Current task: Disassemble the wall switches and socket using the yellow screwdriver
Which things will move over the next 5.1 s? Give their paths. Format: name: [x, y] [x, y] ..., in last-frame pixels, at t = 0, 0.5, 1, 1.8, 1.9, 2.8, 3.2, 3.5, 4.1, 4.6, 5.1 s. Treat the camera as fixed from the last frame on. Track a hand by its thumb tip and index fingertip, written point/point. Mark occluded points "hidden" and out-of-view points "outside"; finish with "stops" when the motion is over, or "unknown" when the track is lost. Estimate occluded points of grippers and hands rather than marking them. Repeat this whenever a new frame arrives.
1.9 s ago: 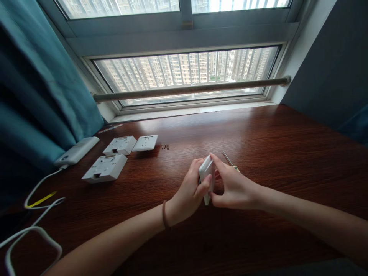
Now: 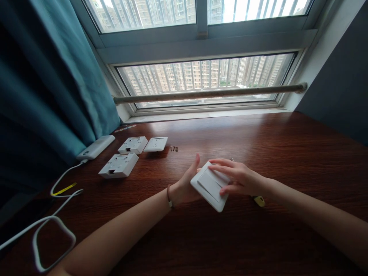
white wall switch: [211, 186] [211, 172] [213, 183] [208, 179] [210, 180] [215, 182] [212, 180] [212, 183] [205, 167] [213, 174] [212, 181]
left hand: [199, 154]/[221, 172] [209, 167]/[220, 172] [211, 177]/[222, 183] [206, 160]/[215, 176] [204, 156]/[215, 175] [213, 163]/[226, 177] [208, 162]/[224, 180] [205, 162]/[228, 181] [215, 175]/[214, 154] [226, 200]/[214, 162] [231, 216]/[213, 166]
right hand: [223, 191]/[211, 166] [218, 177]/[218, 177] [224, 198]/[212, 166] [221, 198]/[211, 176] [218, 202]/[212, 178] [216, 192]/[214, 182] [209, 196]/[218, 187] [212, 188]/[211, 173] [220, 176]/[217, 162] [210, 200]/[221, 171] [212, 208]/[220, 168]

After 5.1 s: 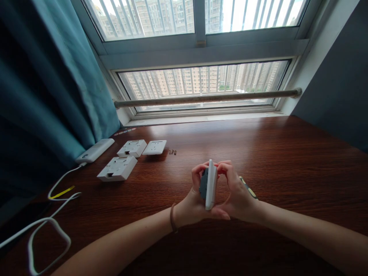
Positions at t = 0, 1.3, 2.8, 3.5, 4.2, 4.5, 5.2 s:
white wall switch: [209, 184] [195, 166] [195, 167] [196, 170] [195, 163] [196, 173] [203, 183]
yellow and black screwdriver: [247, 186] [238, 206] [238, 204] [231, 208] [238, 212] [253, 223] [248, 227]
white switch rocker cover: hidden hidden hidden hidden [197, 169] [198, 182] hidden
white switch rocker cover: hidden hidden hidden hidden [193, 154] [195, 162] hidden
left hand: [226, 219]/[209, 169] [215, 188]/[188, 148] [208, 191]/[197, 145] [207, 184]/[194, 148] [210, 185]/[191, 146] [208, 211]/[195, 154] [213, 207]/[206, 163]
right hand: [208, 211]/[216, 172] [226, 191]/[224, 206] [225, 200]/[235, 214] [219, 201]/[225, 215] [222, 196]/[234, 214] [230, 206]/[244, 222] [228, 213]/[240, 226]

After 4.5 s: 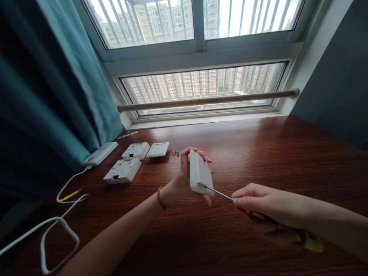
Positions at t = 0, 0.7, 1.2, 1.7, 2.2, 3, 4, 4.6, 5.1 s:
white wall switch: [200, 172] [207, 181] [201, 171] [198, 168] [200, 167] [215, 185] [203, 171] [202, 176] [203, 174]
yellow and black screwdriver: [255, 215] [251, 221] [242, 218] [232, 212] [236, 203] [226, 175] [224, 186] [225, 197] [225, 180]
white switch rocker cover: [202, 180] hidden hidden hidden [266, 160] stops
white switch rocker cover: [199, 162] hidden hidden hidden [198, 159] [220, 175] [203, 162] [201, 166] [201, 165]
left hand: [213, 207]/[199, 154] [217, 205]/[209, 162] [214, 191]/[202, 157] [213, 185]/[198, 156] [211, 178]/[195, 153] [209, 182]/[223, 177] [194, 158]/[205, 154] [198, 169]/[203, 158] [202, 175]/[207, 157]
right hand: [233, 202]/[248, 216] [232, 210]/[243, 222] [223, 203]/[231, 216] [218, 196]/[225, 211] [225, 181]/[228, 196] [219, 180]/[216, 168] [218, 182]/[226, 198] [215, 187]/[221, 203] [223, 181]/[224, 186]

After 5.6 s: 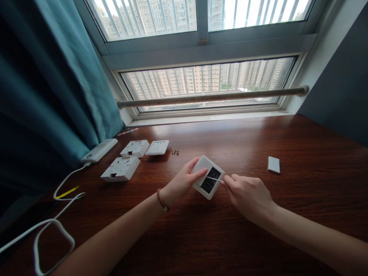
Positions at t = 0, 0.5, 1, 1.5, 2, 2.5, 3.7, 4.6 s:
white wall switch: [208, 177] [207, 172] [214, 180] [214, 179] [214, 181] [216, 178] [214, 199] [218, 188]
yellow and black screwdriver: [228, 183] [229, 182] [221, 180] [266, 156] [273, 158] [247, 172] [228, 205] [237, 192]
white switch rocker cover: [274, 164] [274, 164] [274, 164] [275, 165] [275, 166] [266, 163] stops
white switch rocker cover: [202, 170] [201, 168] [210, 177] [265, 163] [255, 163] stops
left hand: [209, 170]/[209, 164] [205, 164]/[207, 162] [214, 176]/[211, 169] [212, 175]/[212, 170] [211, 177]/[212, 171] [215, 185]/[216, 169] [213, 186]/[220, 172] [214, 178]/[224, 184]
right hand: [226, 183]/[229, 188] [224, 180]/[225, 188] [214, 184]/[216, 182] [256, 157]/[264, 166] [267, 160]/[274, 162] [242, 166]/[238, 174] [223, 203]/[229, 216] [225, 198]/[231, 203]

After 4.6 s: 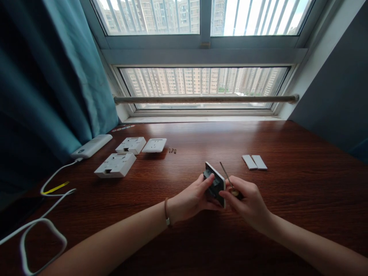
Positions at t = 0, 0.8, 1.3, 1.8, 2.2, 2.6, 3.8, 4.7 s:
white wall switch: [215, 185] [211, 182] [209, 188] [210, 192] [209, 193] [209, 191] [203, 187] [205, 186]
yellow and black screwdriver: [233, 189] [235, 197] [228, 185] [230, 189] [225, 191] [223, 197] [229, 183] [222, 191]
left hand: [211, 175]/[221, 181] [208, 179]/[219, 169] [201, 164]/[227, 180] [214, 179]/[230, 199] [211, 178]/[223, 194] [207, 175]/[218, 190] [205, 173]/[211, 184] [204, 173]/[214, 184]
right hand: [221, 194]/[227, 199] [231, 196]/[222, 190] [228, 187]/[230, 189] [227, 190]/[234, 197] [225, 192]/[231, 200] [220, 195]/[224, 207] [236, 189]/[222, 181] [232, 199]/[218, 179]

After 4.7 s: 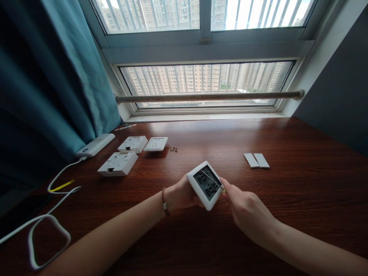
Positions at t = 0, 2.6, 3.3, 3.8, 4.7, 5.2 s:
white wall switch: [205, 185] [203, 188] [193, 165] [200, 174] [208, 186] [206, 182]
yellow and black screwdriver: [223, 189] [232, 194] [229, 184] [224, 181] [225, 191] [228, 183]
left hand: [205, 172]/[215, 183] [209, 169]/[212, 183] [192, 161]/[199, 167] [197, 161]/[214, 172] [206, 173]/[219, 182] unknown
right hand: [232, 197]/[219, 178] [229, 190]/[216, 188] [230, 186]/[219, 179] [226, 186]/[221, 188] [225, 195]/[225, 196] [226, 184]/[228, 187]

